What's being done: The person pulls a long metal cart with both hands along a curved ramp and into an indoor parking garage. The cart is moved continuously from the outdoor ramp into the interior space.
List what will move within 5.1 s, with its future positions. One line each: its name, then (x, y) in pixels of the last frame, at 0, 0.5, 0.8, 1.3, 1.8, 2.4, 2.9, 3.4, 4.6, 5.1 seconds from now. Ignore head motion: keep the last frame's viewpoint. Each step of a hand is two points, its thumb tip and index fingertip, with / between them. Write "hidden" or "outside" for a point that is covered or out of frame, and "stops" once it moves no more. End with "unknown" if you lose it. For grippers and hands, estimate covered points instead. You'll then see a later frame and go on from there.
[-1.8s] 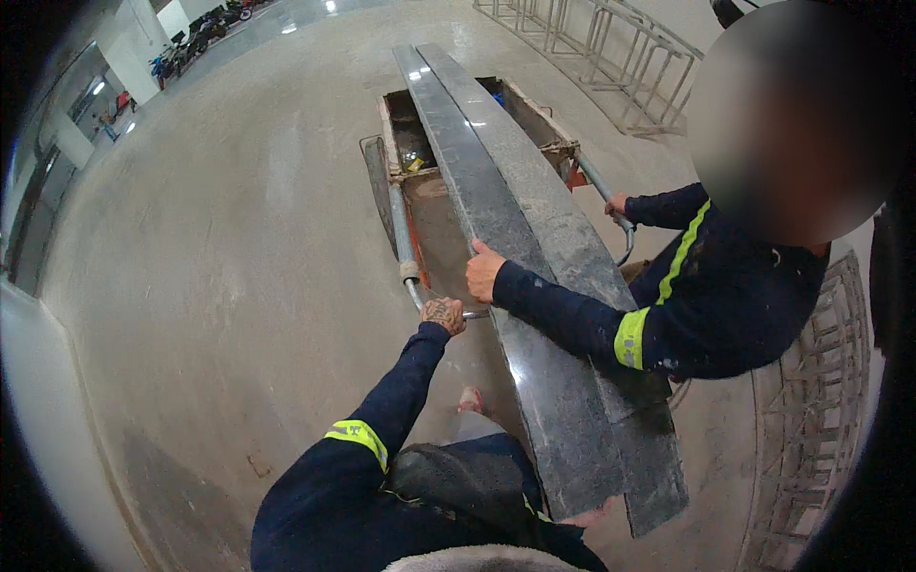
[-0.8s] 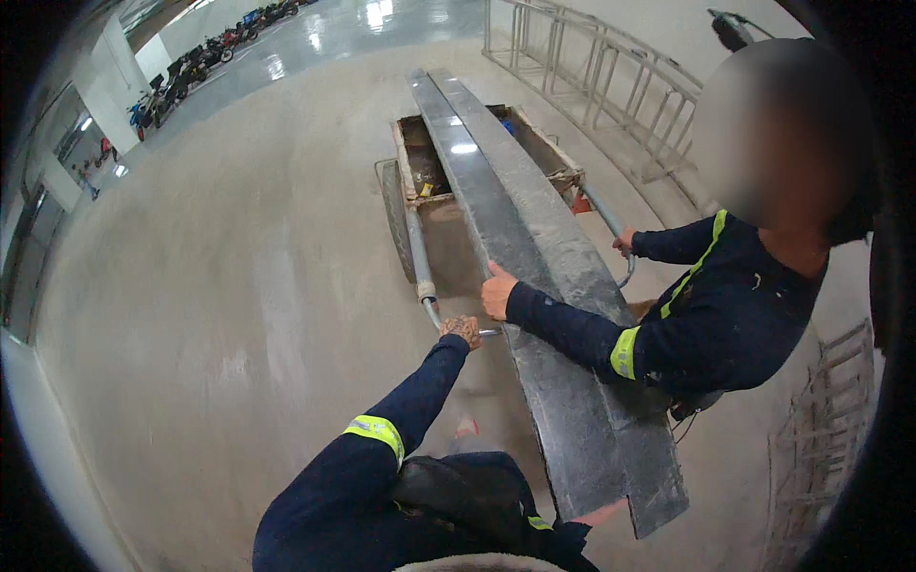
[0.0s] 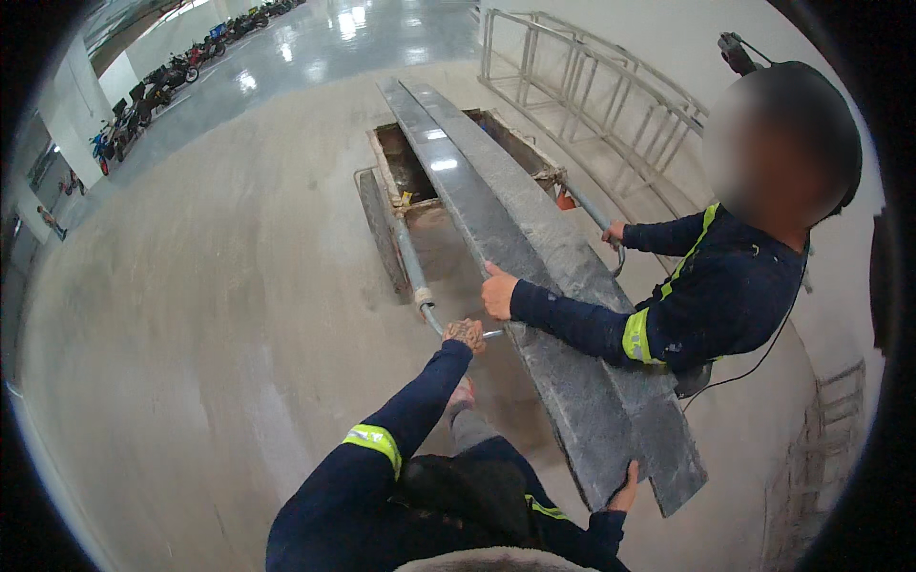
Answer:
two-wheeled metal handcart: (429, 203) (418, 202) (416, 195) (418, 202) (425, 197) (397, 199) (445, 211) (442, 235) (431, 207) (433, 225)
stack of long gray stone slabs: (524, 243) (508, 247) (509, 243) (520, 250) (521, 250) (517, 259) (532, 256) (525, 270) (515, 248) (523, 259)
left hand: (476, 342)/(472, 337) (445, 348)/(439, 346) (449, 341)/(444, 336) (463, 351)/(459, 346) (464, 342)/(461, 337) (425, 350)/(417, 344) (470, 352)/(464, 347) (464, 362)/(457, 359) (448, 339)/(443, 335) (455, 345)/(450, 343)
right hand: (637, 463)/(624, 456) (617, 481)/(604, 477) (625, 472)/(613, 468) (633, 484)/(622, 475) (638, 474)/(627, 467) (624, 525)/(617, 507) (631, 497)/(625, 478) (615, 511)/(623, 505) (610, 496)/(599, 485) (635, 504)/(619, 482)

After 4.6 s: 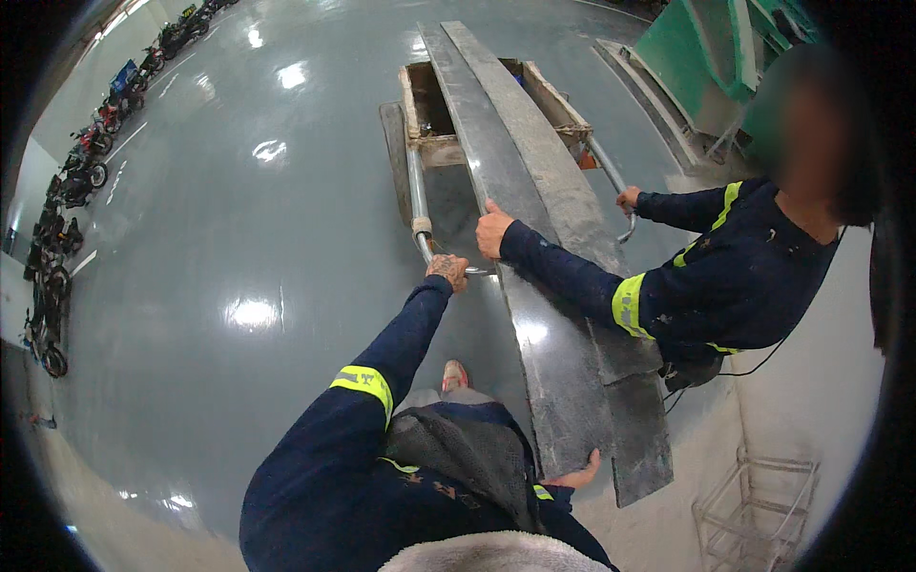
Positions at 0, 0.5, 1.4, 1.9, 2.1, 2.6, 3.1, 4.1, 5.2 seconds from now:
two-wheeled metal handcart: (454, 150) (455, 168) (460, 167) (427, 182) (446, 173) (439, 177) (412, 164) (415, 139) (423, 126)
stack of long gray stone slabs: (534, 197) (541, 211) (543, 206) (515, 211) (527, 210) (525, 207) (478, 184) (498, 180) (497, 161)
left hand: (461, 279)/(457, 274) (468, 286)/(463, 283) (472, 291)/(469, 285) (445, 286)/(440, 282) (454, 272)/(449, 270) (454, 271)/(451, 267) (432, 267)/(432, 263) (446, 249)/(435, 246) (441, 223)/(437, 225)
right hand: (596, 452)/(588, 440) (616, 464)/(605, 439) (614, 479)/(607, 462) (590, 461)/(591, 441) (591, 440)/(590, 424) (609, 412)/(603, 400) (558, 423)/(558, 400) (580, 415)/(583, 410) (563, 378)/(566, 372)

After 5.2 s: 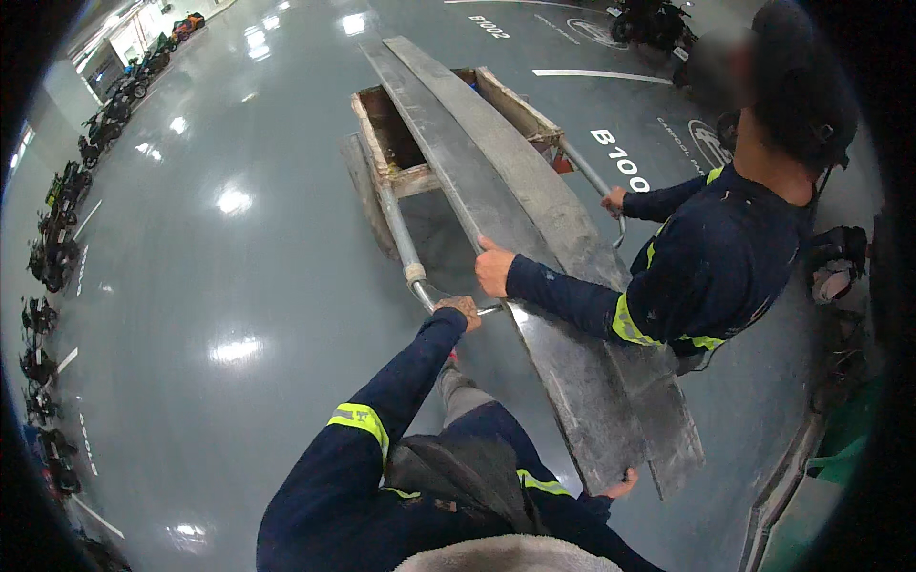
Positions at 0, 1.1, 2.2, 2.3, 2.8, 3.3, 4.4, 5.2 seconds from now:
two-wheeled metal handcart: (428, 177) (425, 194) (458, 137) (458, 137) (452, 116) (433, 134) stops
stack of long gray stone slabs: (527, 217) (521, 228) (546, 172) (547, 172) (542, 145) (522, 159) (528, 178) (535, 182)
left hand: (474, 313)/(465, 310) (473, 329)/(466, 323) (488, 266)/(478, 258) (482, 269)/(473, 263) (476, 236)/(471, 234) (458, 264)/(454, 265) stops
right hand: (630, 469)/(628, 458) (632, 476)/(626, 465) (661, 411)/(654, 393) (656, 421)/(654, 402) (649, 394)/(643, 376) (646, 435)/(639, 432) (654, 410)/(653, 391) (665, 419)/(665, 401)

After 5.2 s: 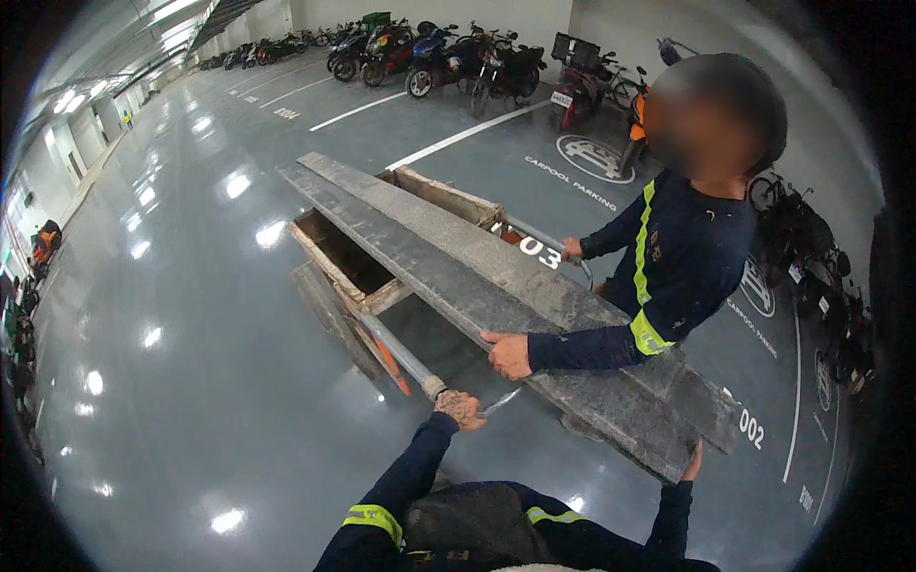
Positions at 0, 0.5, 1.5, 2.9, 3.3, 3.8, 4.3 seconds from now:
two-wheeled metal handcart: (398, 292) (382, 297) (376, 286) (377, 295) (390, 294) (397, 312) (390, 321)
stack of long gray stone slabs: (505, 295) (487, 308) (486, 291) (488, 298) (503, 303) (507, 312) (493, 319)
left hand: (481, 424)/(468, 412) (467, 435)/(453, 425) (466, 423)/(449, 414) (459, 425)/(445, 416) (461, 426)/(449, 418) (466, 421)/(451, 413) (460, 426)/(447, 420)
right hand: (698, 447)/(690, 433) (689, 460)/(692, 449) (685, 424)/(670, 426) (683, 431)/(666, 429) (684, 430)/(665, 427) (692, 427)/(675, 422) (683, 433)/(668, 426)

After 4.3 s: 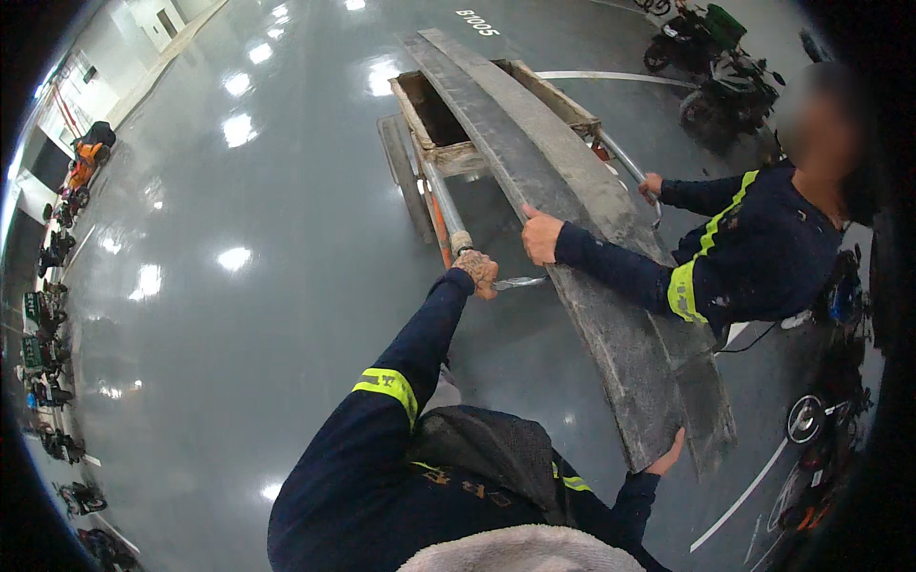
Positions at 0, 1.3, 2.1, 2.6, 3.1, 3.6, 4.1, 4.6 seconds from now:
two-wheeled metal handcart: (471, 159) (473, 118) (483, 109) (476, 128) (484, 130) (460, 118) stops
stack of long gray stone slabs: (570, 200) (574, 151) (577, 155) (572, 172) (575, 170) (554, 160) (547, 157) (557, 165)
left hand: (492, 289)/(483, 278) (494, 270)/(488, 257) (496, 258)/(487, 244) (495, 277)/(483, 266) (495, 267)/(484, 256) (482, 257)/(477, 251) stops
right hand: (689, 426)/(679, 410) (698, 423)/(687, 408) (681, 421)/(675, 411) (691, 431)/(681, 409) (695, 411)/(683, 393) (684, 402)/(670, 385) (679, 383)/(663, 382) (681, 393)/(669, 399)

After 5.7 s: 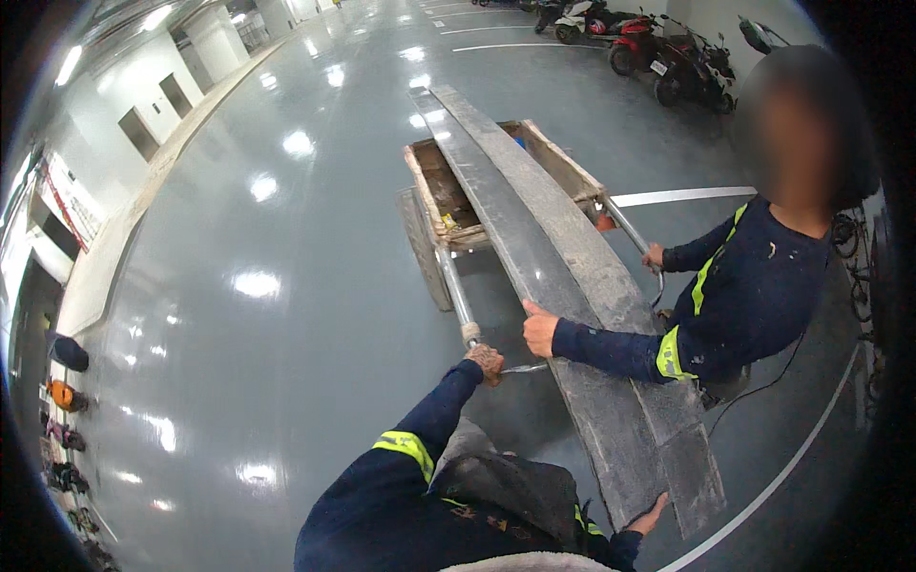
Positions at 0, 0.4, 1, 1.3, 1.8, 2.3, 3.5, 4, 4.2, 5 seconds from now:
two-wheeled metal handcart: (478, 235) (530, 224) (564, 258) (486, 250) (488, 247) (485, 248) (495, 245) (491, 256) (493, 268) (502, 230)
stack of long gray stone slabs: (570, 272) (615, 279) (646, 316) (584, 297) (589, 293) (576, 289) (584, 290) (583, 293) (581, 298) (587, 261)
left hand: (495, 381)/(490, 374) (533, 374)/(531, 363) (560, 399)/(559, 389) (502, 393)/(498, 382) (503, 394)/(501, 380) (504, 392)/(501, 383) (542, 390)/(535, 387) (543, 390)/(538, 384) (543, 385)/(537, 381) (562, 371)/(561, 365)
right hand: (667, 497)/(664, 498) (673, 514)/(669, 508) (701, 537)/(698, 526) (685, 501)/(668, 503) (684, 507)/(676, 504) (682, 509)/(677, 502) (686, 491)/(666, 504) (685, 500)/(669, 499) (688, 494)/(671, 493) (693, 475)/(675, 473)

